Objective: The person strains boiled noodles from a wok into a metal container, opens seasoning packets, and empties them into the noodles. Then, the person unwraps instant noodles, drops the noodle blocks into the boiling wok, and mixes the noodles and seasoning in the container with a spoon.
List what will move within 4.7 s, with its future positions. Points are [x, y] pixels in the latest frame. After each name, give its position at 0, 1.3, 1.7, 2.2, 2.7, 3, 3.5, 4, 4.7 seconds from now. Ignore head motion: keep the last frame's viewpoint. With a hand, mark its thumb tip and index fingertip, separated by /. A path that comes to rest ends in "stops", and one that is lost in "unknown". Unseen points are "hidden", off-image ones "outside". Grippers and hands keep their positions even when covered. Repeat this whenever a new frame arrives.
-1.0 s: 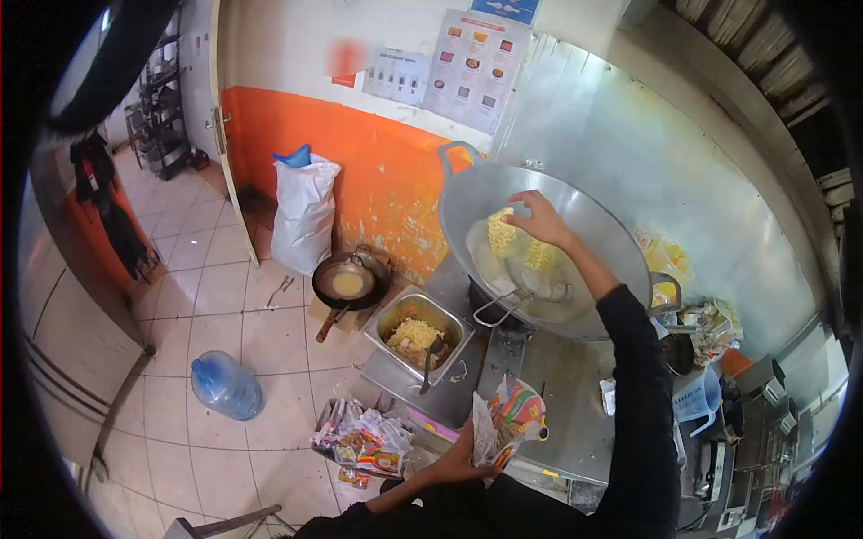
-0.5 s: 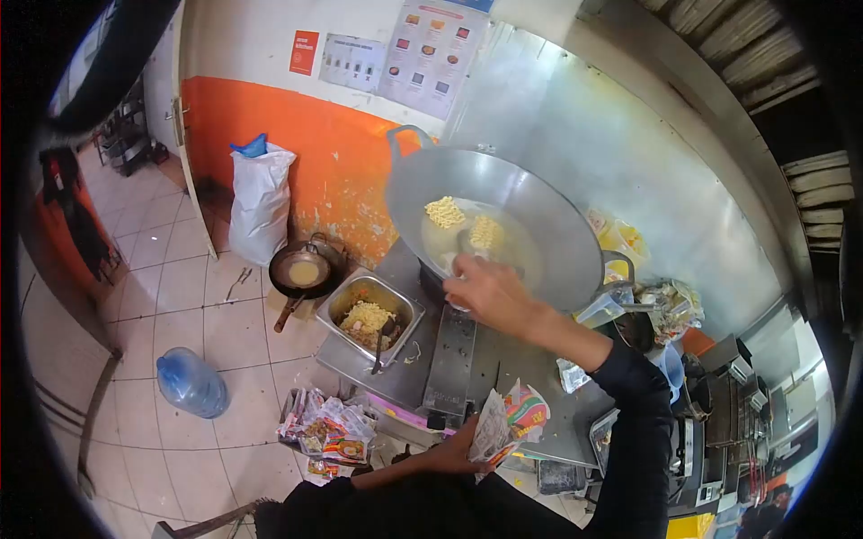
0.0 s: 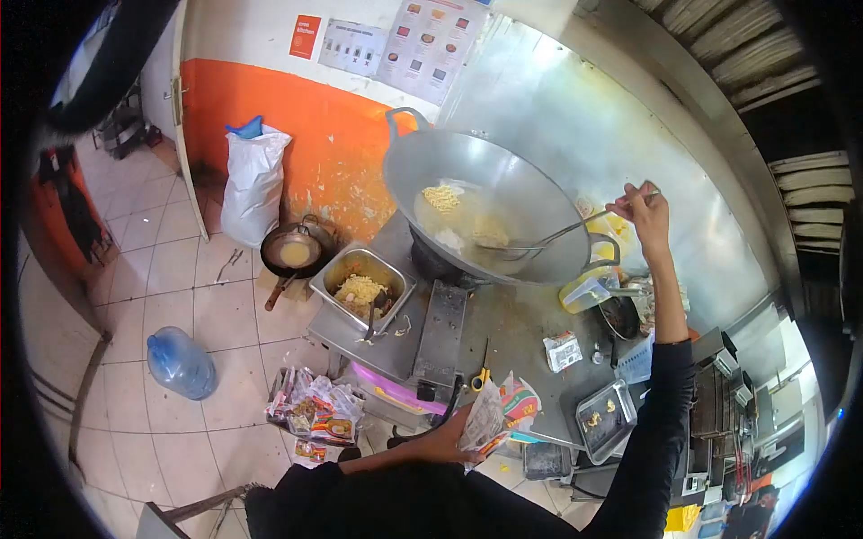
colorful instant noodle wrapper: [499, 415] [478, 417] [486, 416] [496, 415] [492, 413] [500, 403] [507, 379] [496, 344] [488, 343]
white printed instant noodle wrapper: [562, 350] [562, 350] [562, 350] [562, 350] [562, 350] [562, 350] [562, 350] [561, 348] [577, 364]
long-handled wire strainer: [526, 244] [519, 219] [512, 238] [505, 241] stops
shiny foil seasoning packets: hidden hidden hidden hidden hidden hidden [559, 388] [540, 400] [540, 400]
left hand: [486, 461]/[489, 401] [471, 468]/[466, 414] unknown
right hand: [626, 186]/[631, 201] [593, 206]/[597, 213] [562, 299]/[574, 287] [515, 421]/[527, 396] [514, 415]/[522, 397] [528, 412]/[534, 402] [566, 390]/[569, 389] [552, 359]/[562, 348] [600, 363]/[603, 355]

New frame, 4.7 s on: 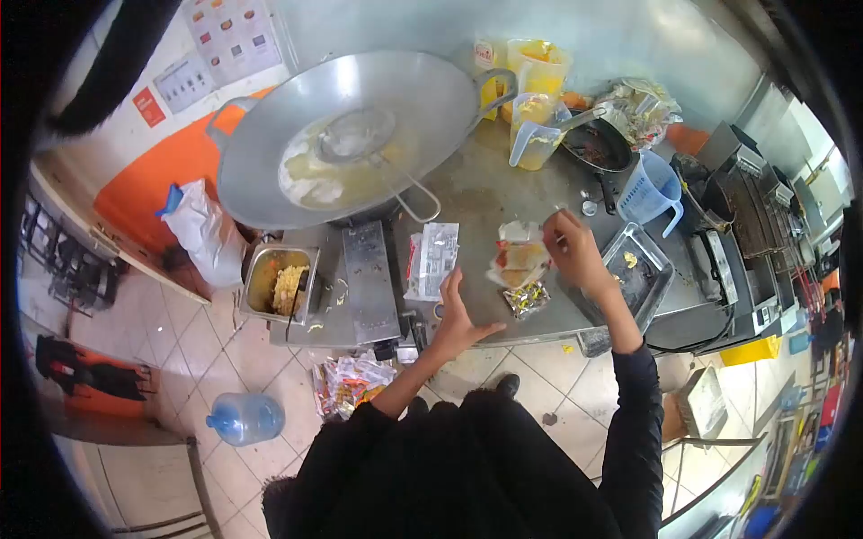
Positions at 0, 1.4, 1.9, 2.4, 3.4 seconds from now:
colorful instant noodle wrapper: [431, 261] [431, 261] [396, 294] hidden hidden
white printed instant noodle wrapper: [520, 255] [401, 367] [389, 388] [330, 403] hidden
shiny foil seasoning packets: [526, 298] [519, 290] [519, 277] [519, 277] hidden
left hand: [498, 320]/[461, 274] [393, 385]/[374, 361] [371, 394]/[359, 376] [328, 412]/[318, 410] [245, 301]/[259, 294]
right hand: [553, 241]/[550, 230] [480, 274]/[496, 268] [420, 316]/[419, 314] [383, 405]/[380, 394] [290, 274]/[294, 273]

